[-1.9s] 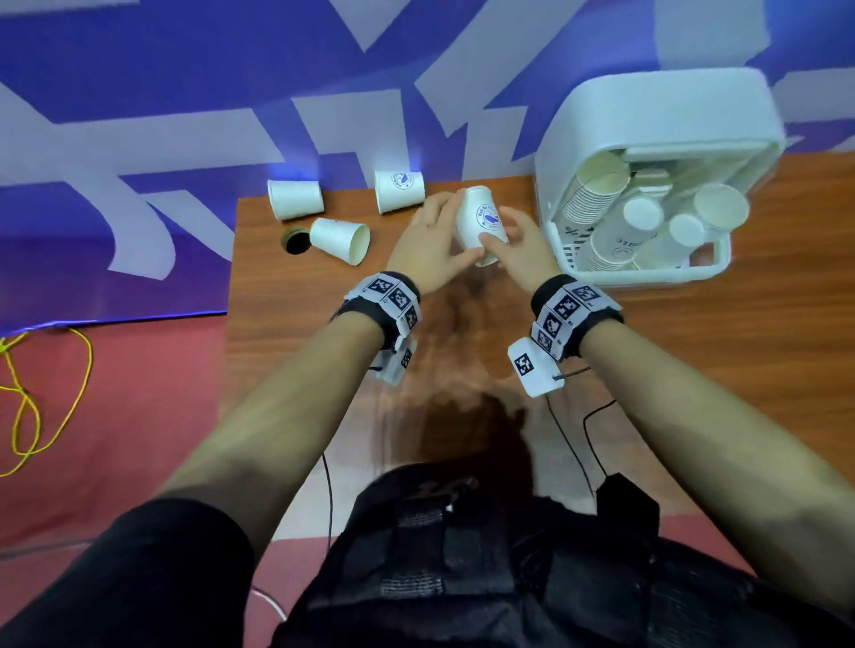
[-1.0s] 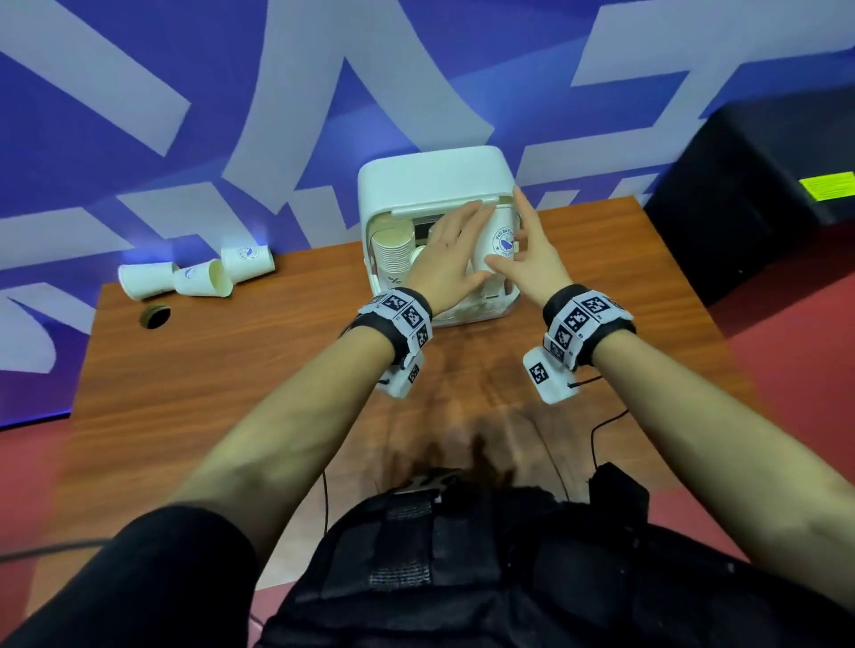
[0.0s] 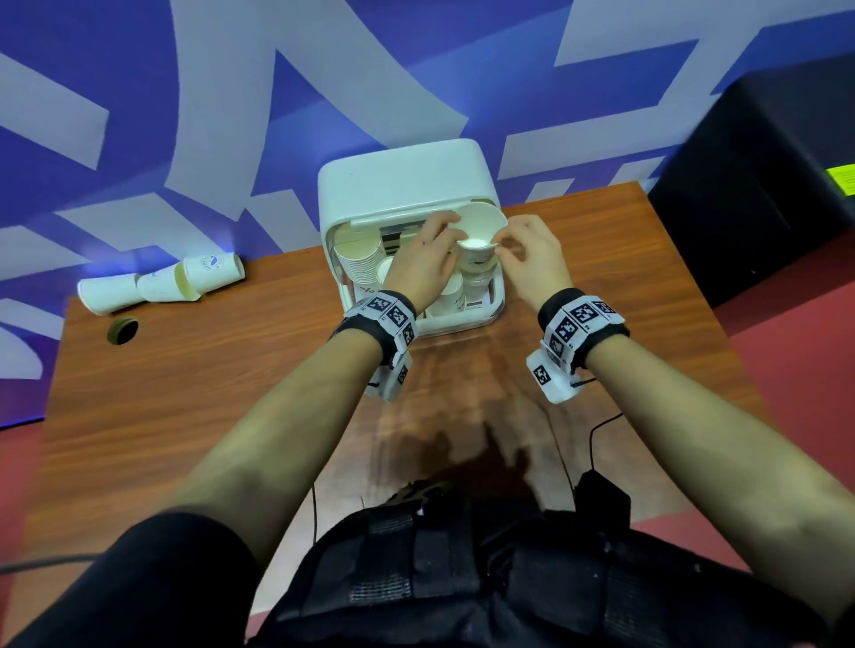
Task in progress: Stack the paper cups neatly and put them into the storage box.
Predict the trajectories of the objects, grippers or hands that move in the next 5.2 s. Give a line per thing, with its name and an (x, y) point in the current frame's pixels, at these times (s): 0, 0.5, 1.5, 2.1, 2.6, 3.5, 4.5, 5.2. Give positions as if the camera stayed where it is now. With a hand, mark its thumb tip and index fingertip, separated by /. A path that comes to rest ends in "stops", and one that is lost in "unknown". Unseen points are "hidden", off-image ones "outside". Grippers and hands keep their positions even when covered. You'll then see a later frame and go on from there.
white paper cup with blue logo: (478, 233) (479, 245) stops
white paper cup with blue logo: (214, 271) (214, 271) (214, 271) (214, 271) (214, 271) (214, 271) (266, 309) (415, 285)
left hand: (457, 252)/(459, 241) (460, 261)/(460, 261) (452, 291)/(459, 259) (350, 294)/(352, 259) (163, 349)/(163, 314) (189, 300)/(170, 264) (225, 317)/(242, 317) (387, 283)/(400, 282)
right hand: (501, 249)/(494, 245) (507, 260)/(498, 255) (512, 284)/(502, 251) (398, 291)/(383, 267) (221, 320)/(205, 296) (219, 278)/(226, 259) (283, 311)/(298, 283) (425, 292)/(428, 290)

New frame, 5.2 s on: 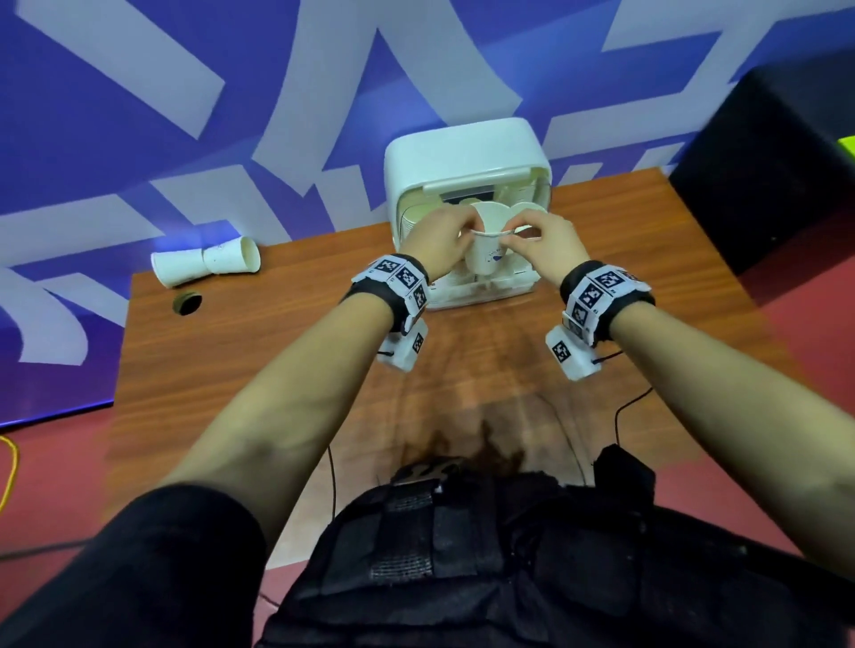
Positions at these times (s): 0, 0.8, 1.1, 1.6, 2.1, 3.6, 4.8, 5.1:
white paper cup with blue logo: (488, 238) (537, 199) (539, 201) (531, 211) (528, 218) stops
white paper cup with blue logo: (232, 257) (232, 257) (232, 257) (232, 257) (232, 257) (232, 257) (252, 255) (283, 244)
left hand: (469, 231)/(478, 231) (521, 208)/(520, 211) (520, 204)/(520, 207) (514, 221)/(516, 224) (518, 238)/(519, 234) (216, 286)/(222, 264) (239, 272)/(234, 252) (282, 267)/(273, 238)
right hand: (504, 238)/(505, 236) (557, 221)/(553, 222) (560, 214)/(556, 212) (564, 226)/(551, 217) (567, 253)/(547, 217) (269, 276)/(267, 264) (259, 249)/(265, 257) (292, 230)/(293, 229)

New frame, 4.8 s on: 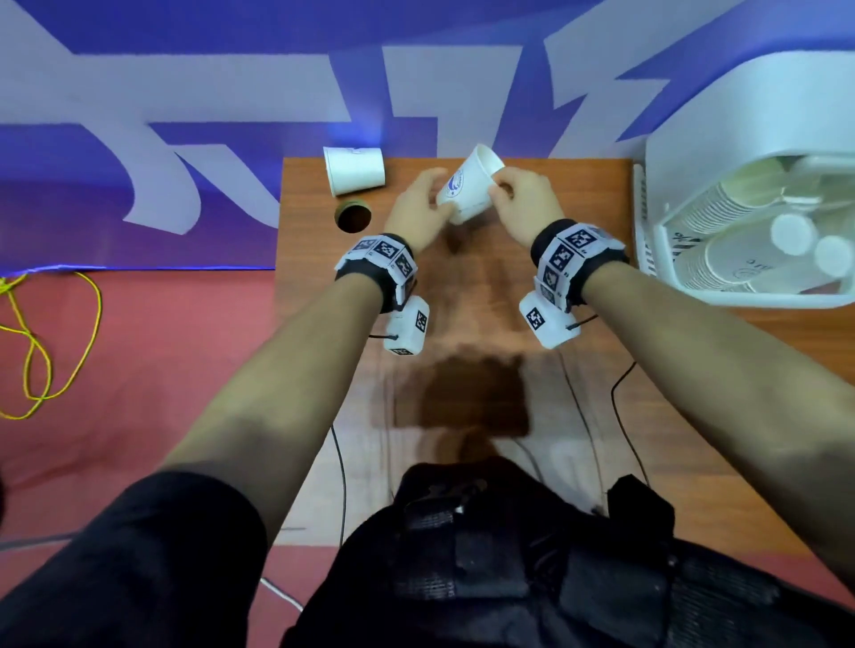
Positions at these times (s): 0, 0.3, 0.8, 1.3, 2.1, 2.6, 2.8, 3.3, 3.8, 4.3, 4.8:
white paper cup with blue logo: (469, 184) (546, 193) (772, 223) outside outside outside outside outside stops
left hand: (454, 207)/(443, 173) (544, 231)/(531, 179) (772, 257)/(763, 182) outside outside outside outside outside (762, 261)/(771, 227) (475, 250)/(481, 218) (345, 214)/(335, 183)
right hand: (500, 188)/(498, 198) (596, 189)/(584, 181) outside/(841, 195) outside outside outside outside outside (827, 269)/(796, 237) (582, 254)/(558, 220) (413, 222)/(405, 191)

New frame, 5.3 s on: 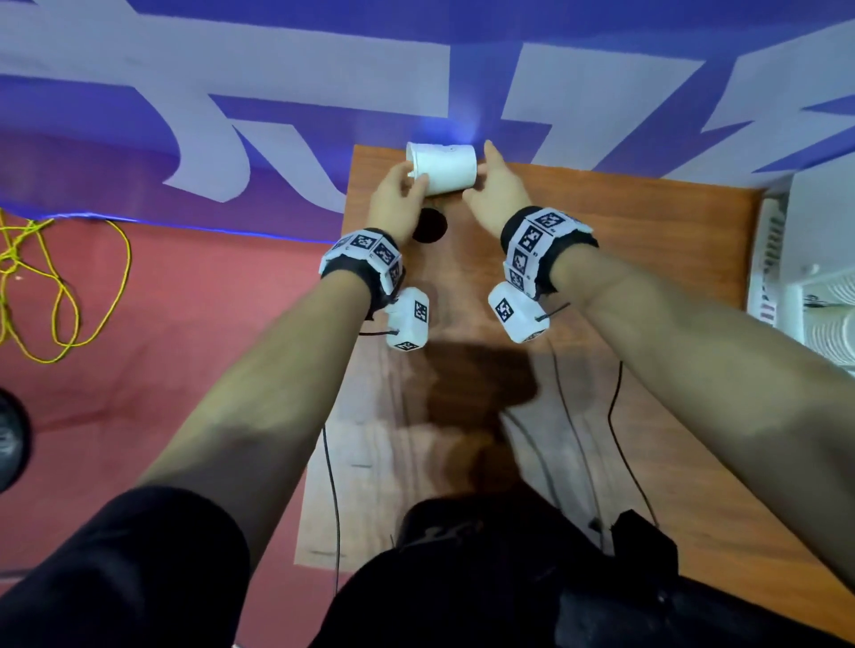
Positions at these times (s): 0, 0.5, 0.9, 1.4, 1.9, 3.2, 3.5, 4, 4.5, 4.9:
white paper cup with blue logo: (441, 168) (482, 223) (638, 293) outside outside outside outside stops
left hand: (428, 178)/(417, 171) (473, 263)/(479, 250) (609, 316)/(611, 305) outside outside outside outside outside outside outside
right hand: (470, 191)/(492, 145) (528, 232)/(523, 226) (680, 320)/(694, 327) outside outside outside outside outside outside outside

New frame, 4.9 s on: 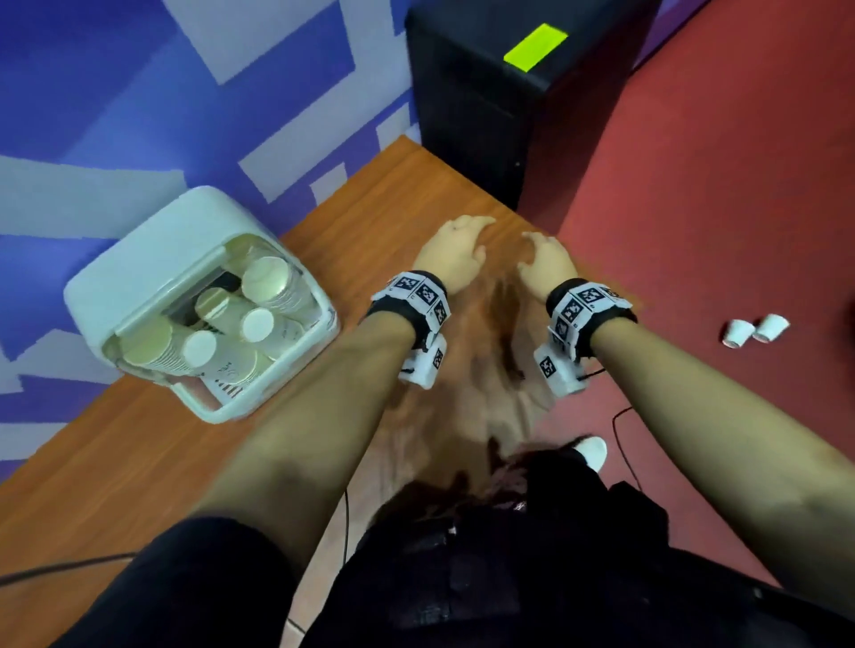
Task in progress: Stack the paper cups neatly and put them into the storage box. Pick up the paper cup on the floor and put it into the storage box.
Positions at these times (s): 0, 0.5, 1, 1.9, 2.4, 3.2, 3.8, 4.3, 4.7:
white paper cup with blue logo: (737, 333) (737, 333) (737, 333) (737, 333) (744, 317) outside outside (538, 249) (356, 286)
left hand: (487, 245)/(499, 217) (786, 251)/(793, 240) outside (747, 308)/(739, 304) (748, 325)/(739, 323) outside outside (579, 269)/(516, 272) (383, 300)/(337, 297)
right hand: (531, 263)/(533, 234) (831, 279)/(827, 262) outside (765, 332)/(766, 329) (746, 329)/(743, 319) outside outside/(842, 59) (533, 253)/(532, 241) (360, 277)/(351, 274)

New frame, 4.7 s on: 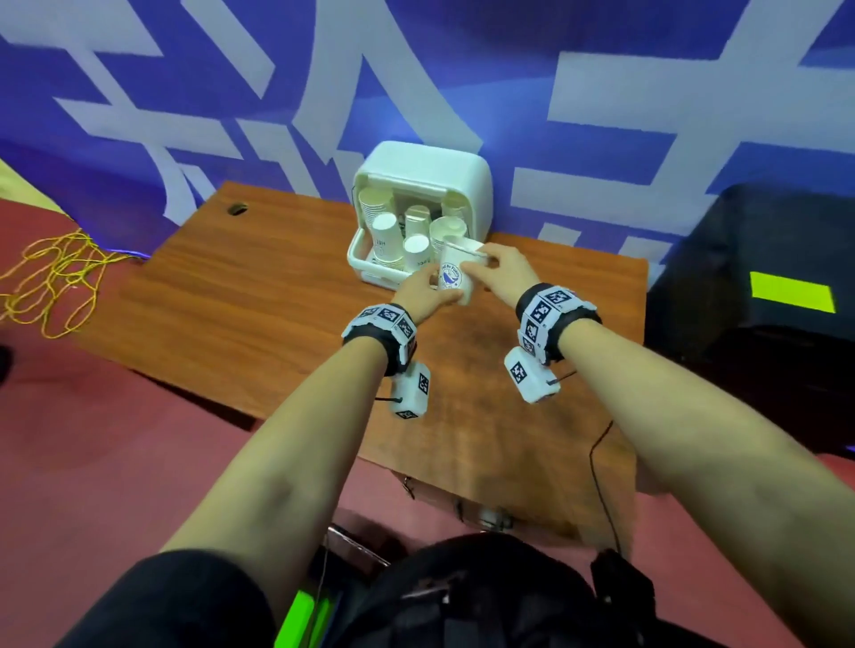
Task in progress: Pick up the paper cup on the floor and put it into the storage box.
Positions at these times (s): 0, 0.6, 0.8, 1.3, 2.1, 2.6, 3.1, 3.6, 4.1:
white paper cup with blue logo: (458, 269) (438, 208) (436, 217) (442, 223) (446, 230) (446, 230) (446, 230) hidden hidden
left hand: (460, 292)/(447, 266) (425, 223)/(426, 211) (423, 230)/(426, 226) (429, 230)/(426, 235) (429, 257)/(438, 225) (498, 271)/(513, 255) (764, 516)/(782, 519) outside outside
right hand: (461, 263)/(463, 260) (449, 219)/(440, 215) (451, 227)/(444, 222) (466, 243)/(456, 228) (477, 264)/(455, 229) (547, 302)/(540, 278) (779, 601)/(786, 580) outside outside

